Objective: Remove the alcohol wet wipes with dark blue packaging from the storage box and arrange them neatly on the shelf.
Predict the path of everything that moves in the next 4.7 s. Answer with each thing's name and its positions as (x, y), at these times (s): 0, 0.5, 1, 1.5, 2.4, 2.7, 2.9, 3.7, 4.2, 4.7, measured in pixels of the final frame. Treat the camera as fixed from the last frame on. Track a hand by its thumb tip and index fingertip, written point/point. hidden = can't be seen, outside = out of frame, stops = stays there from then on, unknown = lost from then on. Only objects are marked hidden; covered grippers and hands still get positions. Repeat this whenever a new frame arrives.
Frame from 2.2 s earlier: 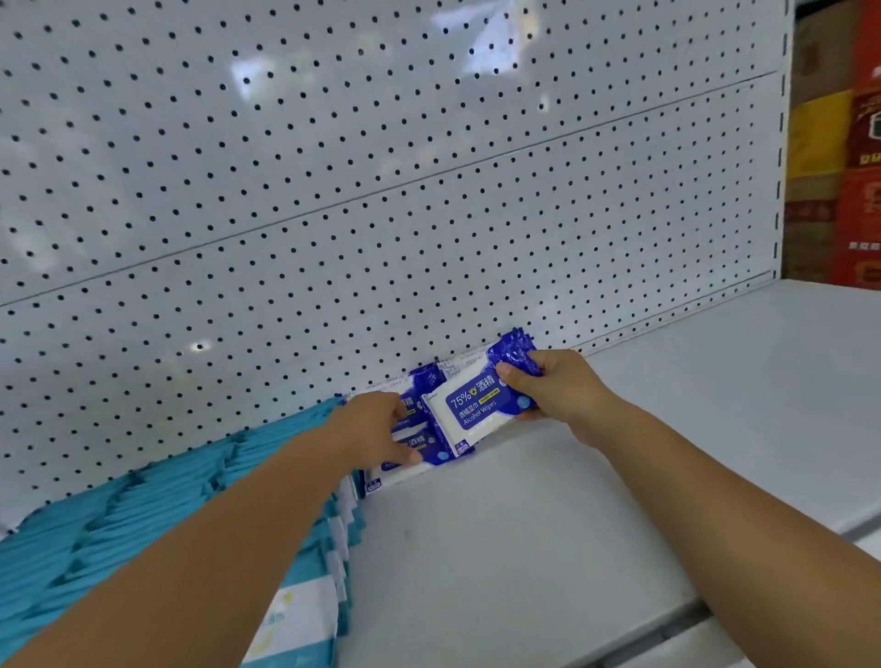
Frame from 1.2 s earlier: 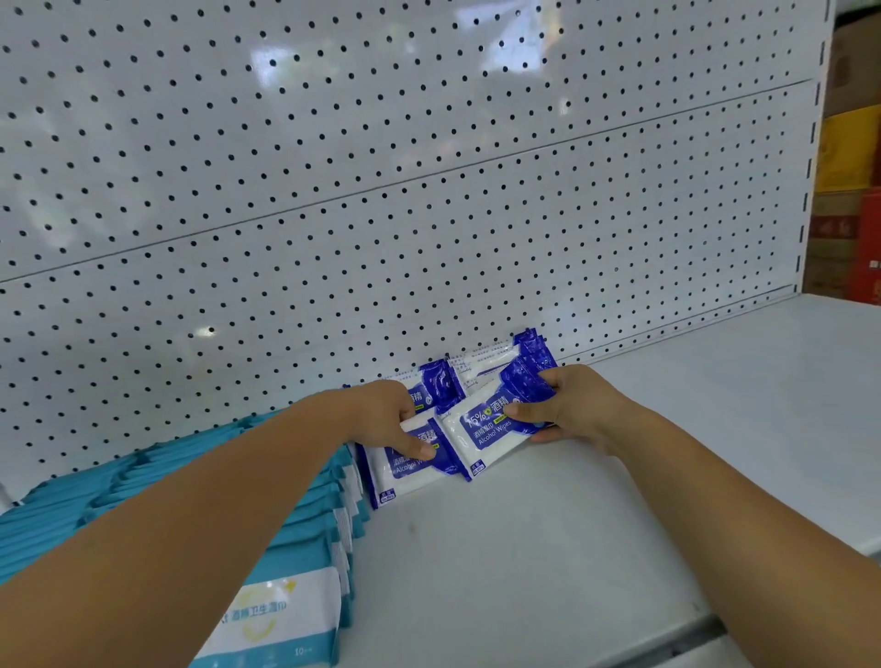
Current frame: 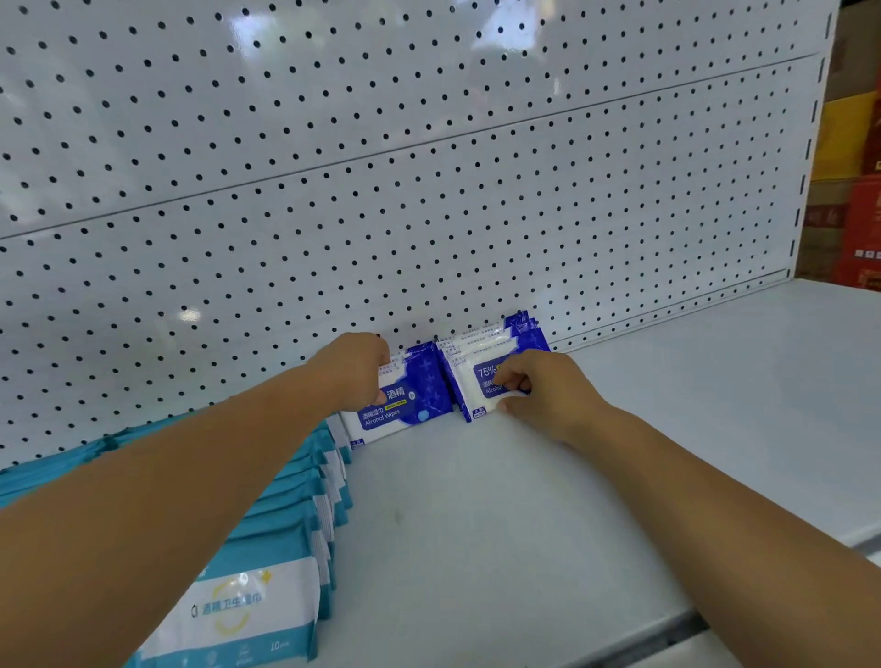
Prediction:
blue and white alcohol wipes pack: (394, 401) (401, 396) (430, 423) stops
blue and white alcohol wipes pack: (501, 373) (495, 371) (502, 369) (514, 358) stops
left hand: (390, 398)/(384, 361) (396, 394)/(387, 347) (453, 408)/(433, 372) outside outside outside outside outside outside outside
right hand: (505, 403)/(498, 384) (496, 397)/(491, 385) (531, 405)/(532, 376) outside outside outside outside outside outside outside

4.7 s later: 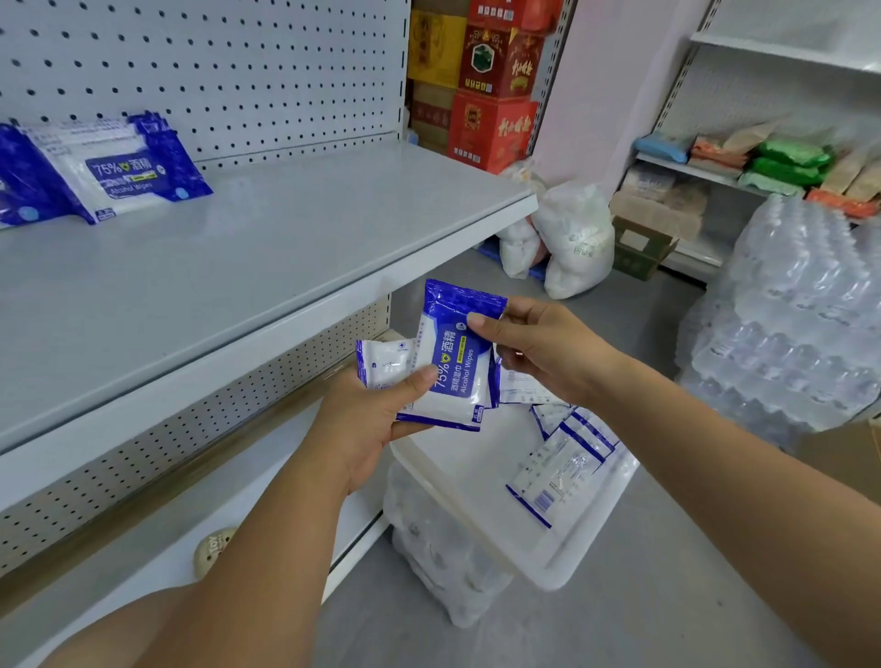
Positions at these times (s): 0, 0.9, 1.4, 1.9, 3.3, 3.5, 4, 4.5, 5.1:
blue and white alcohol wipes pack: (456, 358) (197, 157) (9, 143) outside outside stops
blue and white alcohol wipes pack: (387, 365) (6, 156) outside outside (21, 150) (37, 167) (60, 182) (38, 185) outside
left hand: (436, 371)/(418, 358) (5, 148)/outside outside outside (33, 188)/(3, 182) (0, 192)/outside outside (97, 246)/(48, 252) (50, 261)/(7, 282)
right hand: (473, 319)/(472, 322) (241, 172)/(267, 166) (42, 156)/(70, 159) outside/(37, 174) (34, 111)/(34, 117) (28, 110)/(23, 141) (81, 158)/(69, 150) (30, 173)/(42, 145) outside

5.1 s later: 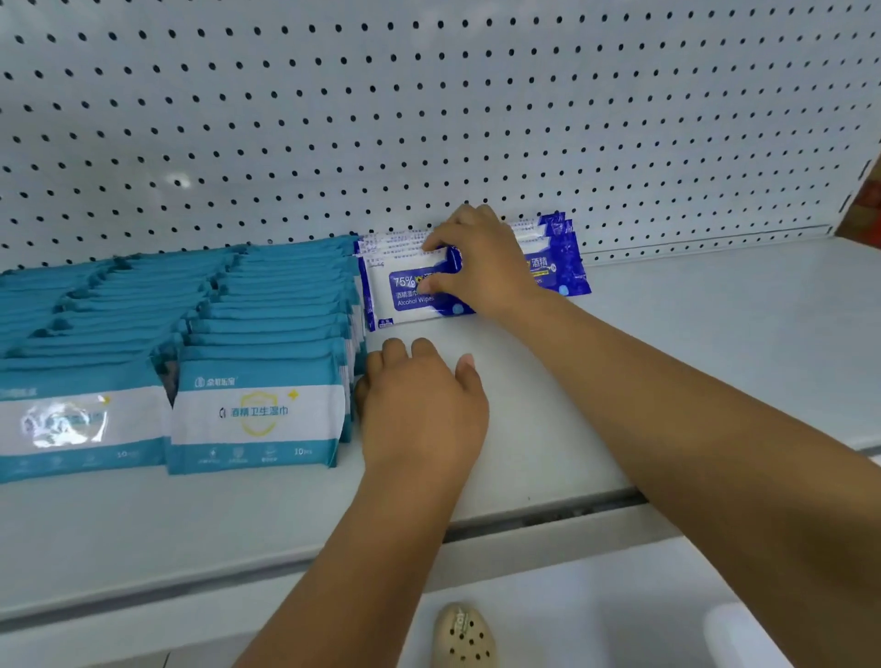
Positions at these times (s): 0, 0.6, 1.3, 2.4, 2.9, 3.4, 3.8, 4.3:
blue and white alcohol wipes pack: (417, 287) (447, 327) stops
blue and white alcohol wipes pack: hidden hidden hidden outside outside outside (832, 535) (443, 203)
blue and white alcohol wipes pack: hidden hidden outside outside outside outside outside (388, 208)
left hand: (458, 352)/(424, 356) (476, 351)/(436, 361) outside/(868, 642) outside/(753, 614) outside/(762, 622) outside (844, 421)/(794, 420) (411, 237)/(432, 197)
right hand: (418, 288)/(428, 247) (519, 286)/(522, 241) outside outside outside outside outside (450, 154)/(415, 218)

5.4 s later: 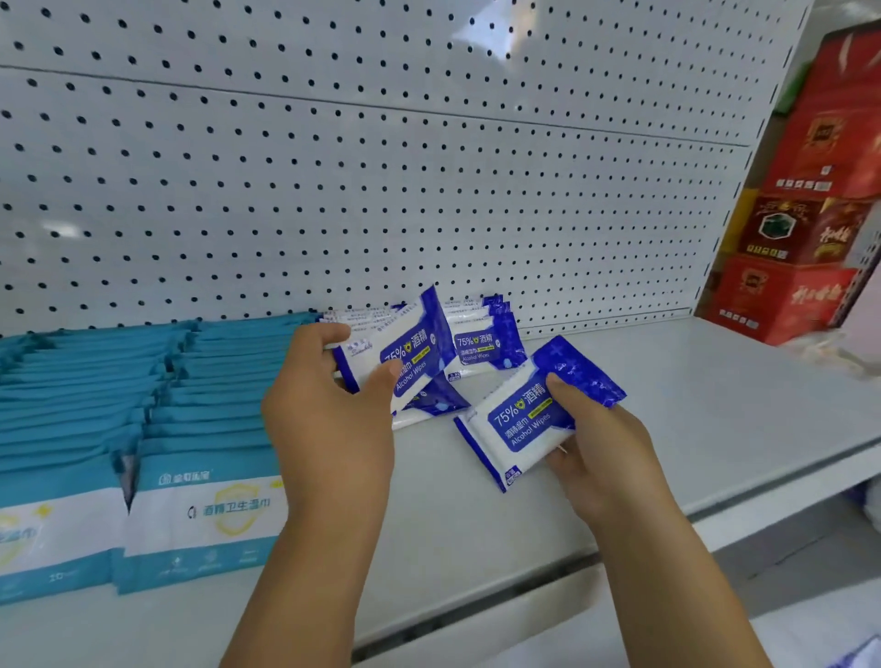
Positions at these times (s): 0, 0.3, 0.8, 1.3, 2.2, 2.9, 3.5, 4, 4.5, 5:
blue and white alcohol wipes pack: (429, 402) (429, 402) (429, 402) (429, 402) (392, 407) (391, 414) (377, 365) hidden hidden hidden
blue and white alcohol wipes pack: (538, 410) (554, 403) (497, 338) (482, 353) (492, 351) stops
blue and white alcohol wipes pack: (401, 354) (404, 356) (368, 334) (357, 334) (336, 324) (330, 326) (330, 326) (395, 356) (405, 380) (391, 366)
left hand: (395, 356)/(353, 331) (403, 347)/(364, 317) (375, 331)/(347, 318) (360, 328)/(330, 325) (328, 324)/(299, 312) (319, 327)/(289, 316) (321, 327)/(290, 316) (380, 356)/(360, 325) (316, 359)/(291, 337) (292, 361)/(277, 357)
right hand: (547, 383)/(549, 379) (569, 383)/(569, 378) (501, 337)/(521, 328) (476, 375)/(500, 358) (403, 406)/(436, 375) (397, 429)/(403, 372) (366, 385)/(397, 325) (405, 388)/(433, 297) (403, 398)/(432, 355) (382, 383)/(414, 322)

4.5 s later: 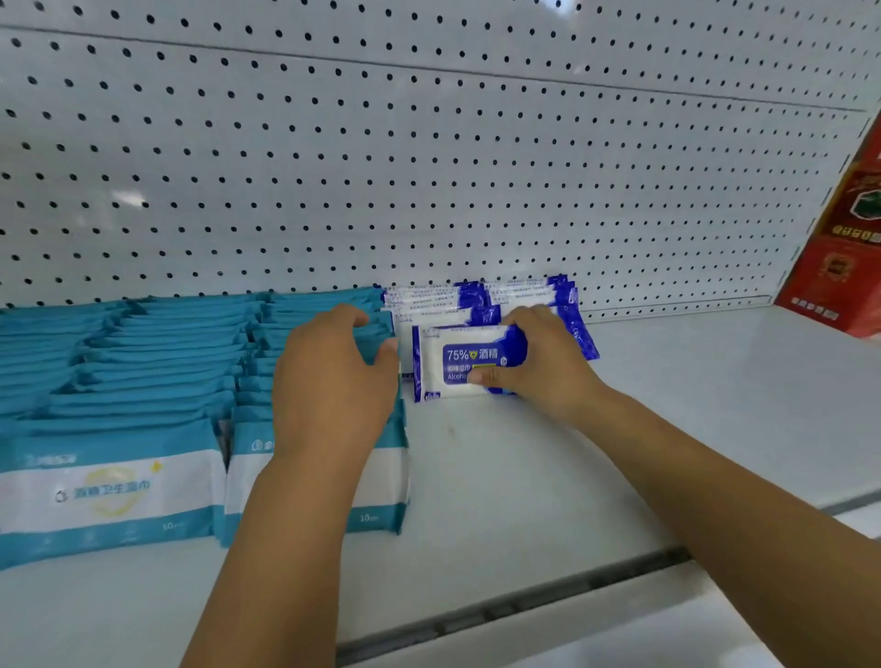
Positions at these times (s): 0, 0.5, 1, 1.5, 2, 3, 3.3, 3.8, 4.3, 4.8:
blue and white alcohol wipes pack: (469, 361) (453, 346) (462, 374) stops
blue and white alcohol wipes pack: hidden hidden hidden hidden outside outside outside outside outside (703, 408)
blue and white alcohol wipes pack: hidden hidden hidden hidden outside outside outside outside outside (657, 409)
left hand: (391, 336)/(365, 313) (369, 338)/(352, 333) (425, 371)/(411, 367) (589, 416)/(573, 373) outside outside outside outside (799, 520)/(815, 522) (602, 379)/(629, 367)
right hand: (468, 379)/(497, 336) (445, 362)/(479, 302) (509, 340)/(542, 355) (624, 385)/(634, 352) outside outside outside outside outside (664, 339)/(651, 365)

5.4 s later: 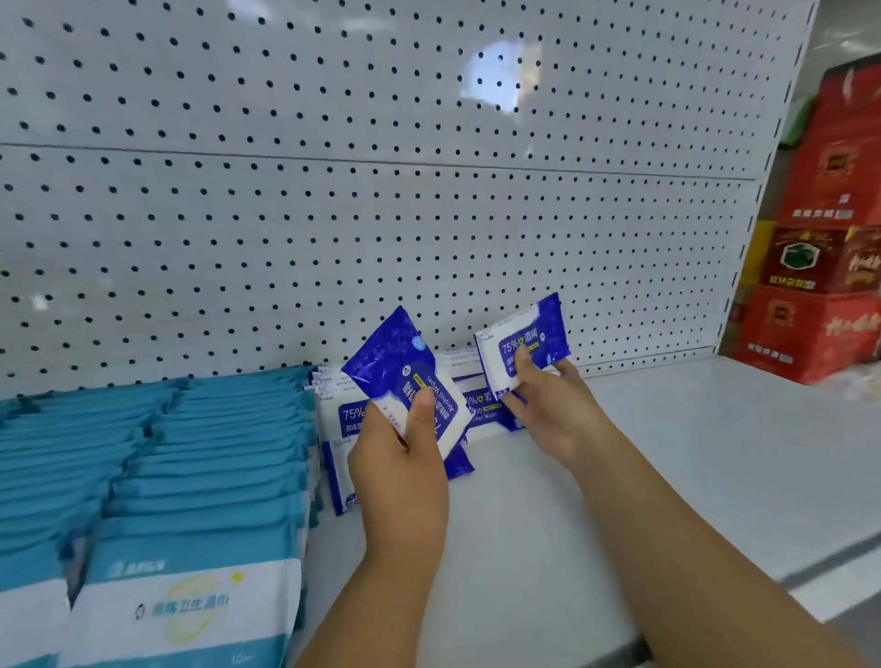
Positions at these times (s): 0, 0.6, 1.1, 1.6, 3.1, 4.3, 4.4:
blue and white alcohol wipes pack: (523, 343) (504, 418) (508, 439) (501, 411) (503, 393) stops
blue and white alcohol wipes pack: (407, 383) (397, 400) (396, 404) (396, 403) (459, 420) (439, 459) (436, 460)
left hand: (422, 392)/(423, 411) (399, 397)/(403, 406) (397, 397)/(401, 410) (398, 398)/(402, 408) (407, 377)/(436, 423) (417, 463)/(380, 429) (414, 468)/(390, 427)
right hand: (511, 348)/(526, 350) (509, 411)/(551, 400) (496, 440)/(518, 402) (484, 420)/(532, 387) (460, 400)/(476, 349) (430, 454)/(449, 417) (427, 455)/(443, 412)

